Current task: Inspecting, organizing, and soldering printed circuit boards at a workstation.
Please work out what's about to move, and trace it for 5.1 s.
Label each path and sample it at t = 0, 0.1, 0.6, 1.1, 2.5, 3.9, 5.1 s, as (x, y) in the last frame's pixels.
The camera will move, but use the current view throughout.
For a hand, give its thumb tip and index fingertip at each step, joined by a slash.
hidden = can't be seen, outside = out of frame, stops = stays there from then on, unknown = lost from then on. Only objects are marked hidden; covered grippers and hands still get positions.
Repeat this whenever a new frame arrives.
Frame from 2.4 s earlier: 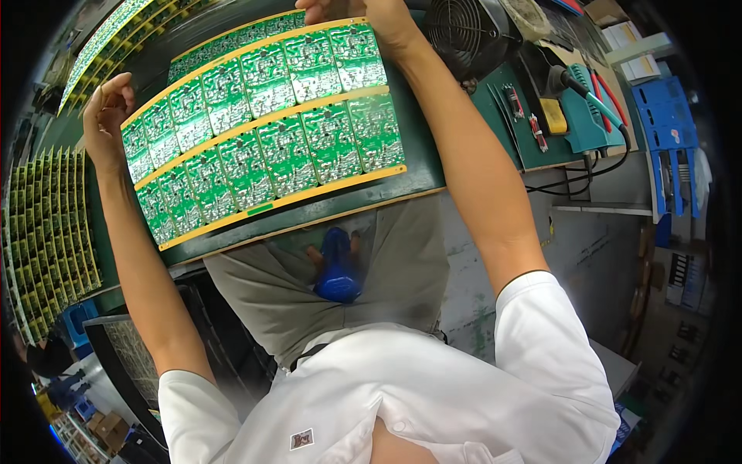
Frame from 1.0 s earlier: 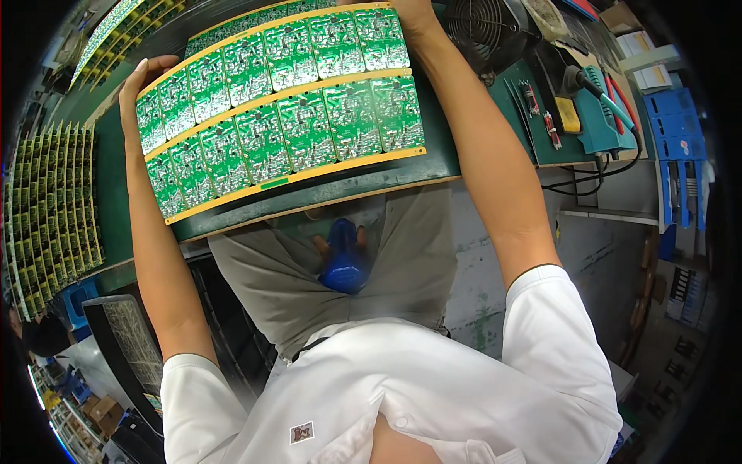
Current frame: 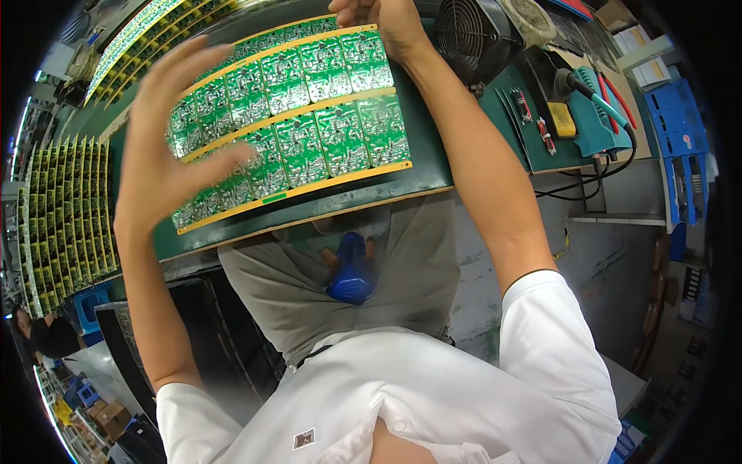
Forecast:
green circuit board panel with yellow edges: (274, 119) (272, 118) (266, 130) hidden (19, 231) hidden hidden
left hand: (253, 157)/(229, 52) (275, 187)/(268, 67) (267, 185)/(284, 81) unknown
right hand: outside/(328, 12) outside/(332, 9) outside/(353, 3) outside/(354, 2) outside/(357, 25) outside/(371, 24) outside/(382, 23)

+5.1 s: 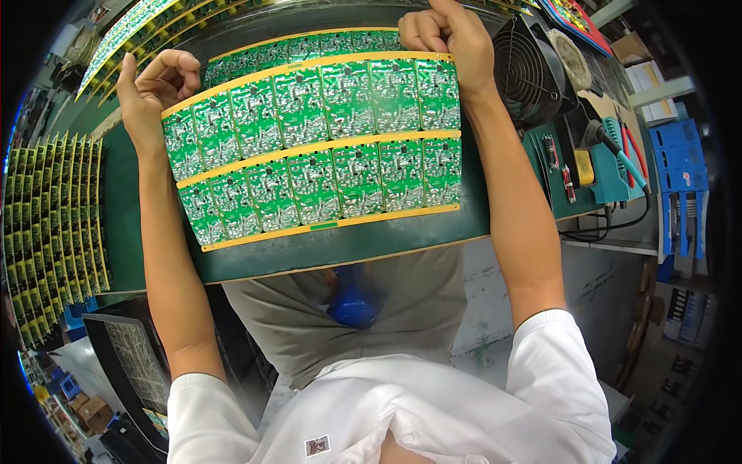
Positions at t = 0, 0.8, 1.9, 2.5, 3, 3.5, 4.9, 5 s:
left hand: (132, 60)/(193, 63) (135, 59)/(194, 64) (136, 58)/(218, 51) stops

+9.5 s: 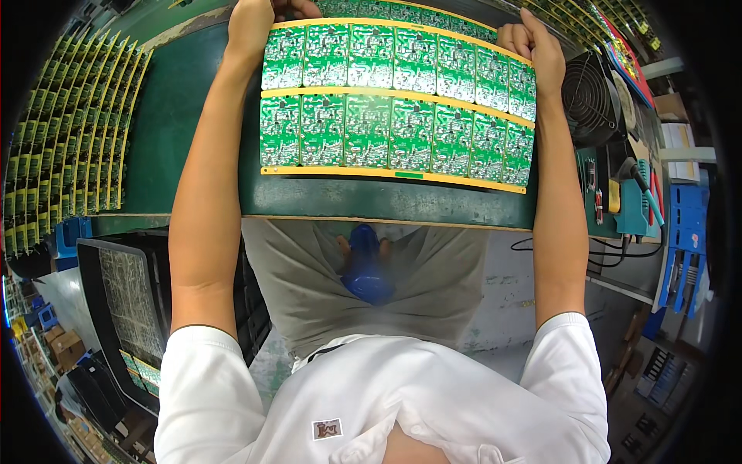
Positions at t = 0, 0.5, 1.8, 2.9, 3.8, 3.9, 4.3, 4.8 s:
green circuit board panel with yellow edges: (406, 95) (405, 94) (406, 97) (400, 95) (401, 96) (397, 94) (396, 95) (391, 92)
right hand: (525, 19)/(530, 59) (522, 12)/(525, 57) (518, 12)/(523, 57) (509, 15)/(520, 53) (504, 16)/(519, 49) (503, 15)/(518, 48) (496, 22)/(515, 44) (497, 20)/(510, 47)

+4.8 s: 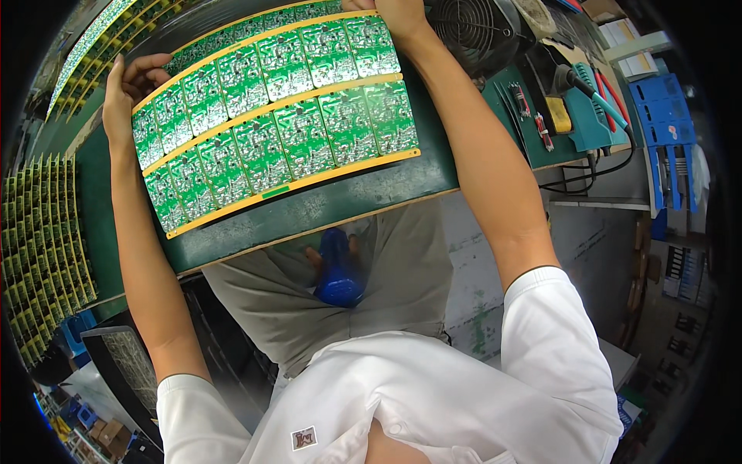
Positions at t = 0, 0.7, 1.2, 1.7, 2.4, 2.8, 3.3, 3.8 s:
green circuit board panel with yellow edges: (262, 109) (263, 110) (267, 109) (266, 110) (263, 112) (281, 103) (264, 118) hidden

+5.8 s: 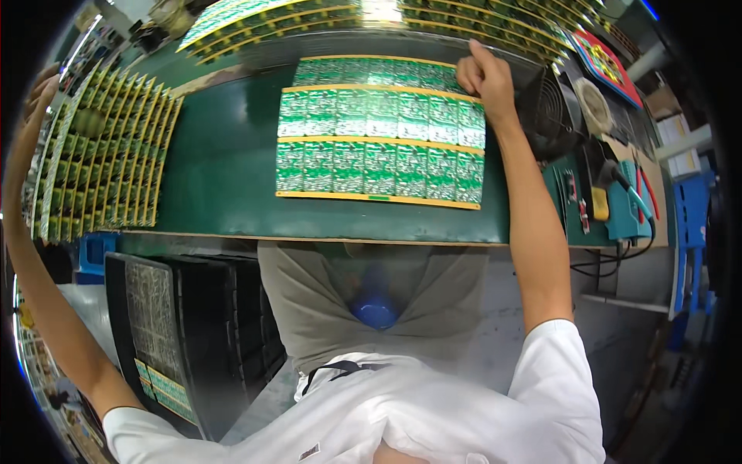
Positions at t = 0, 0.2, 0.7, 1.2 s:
right hand: (452, 38)/(458, 83) (472, 45)/(474, 90) (464, 35)/(460, 88) (473, 32)/(462, 90)

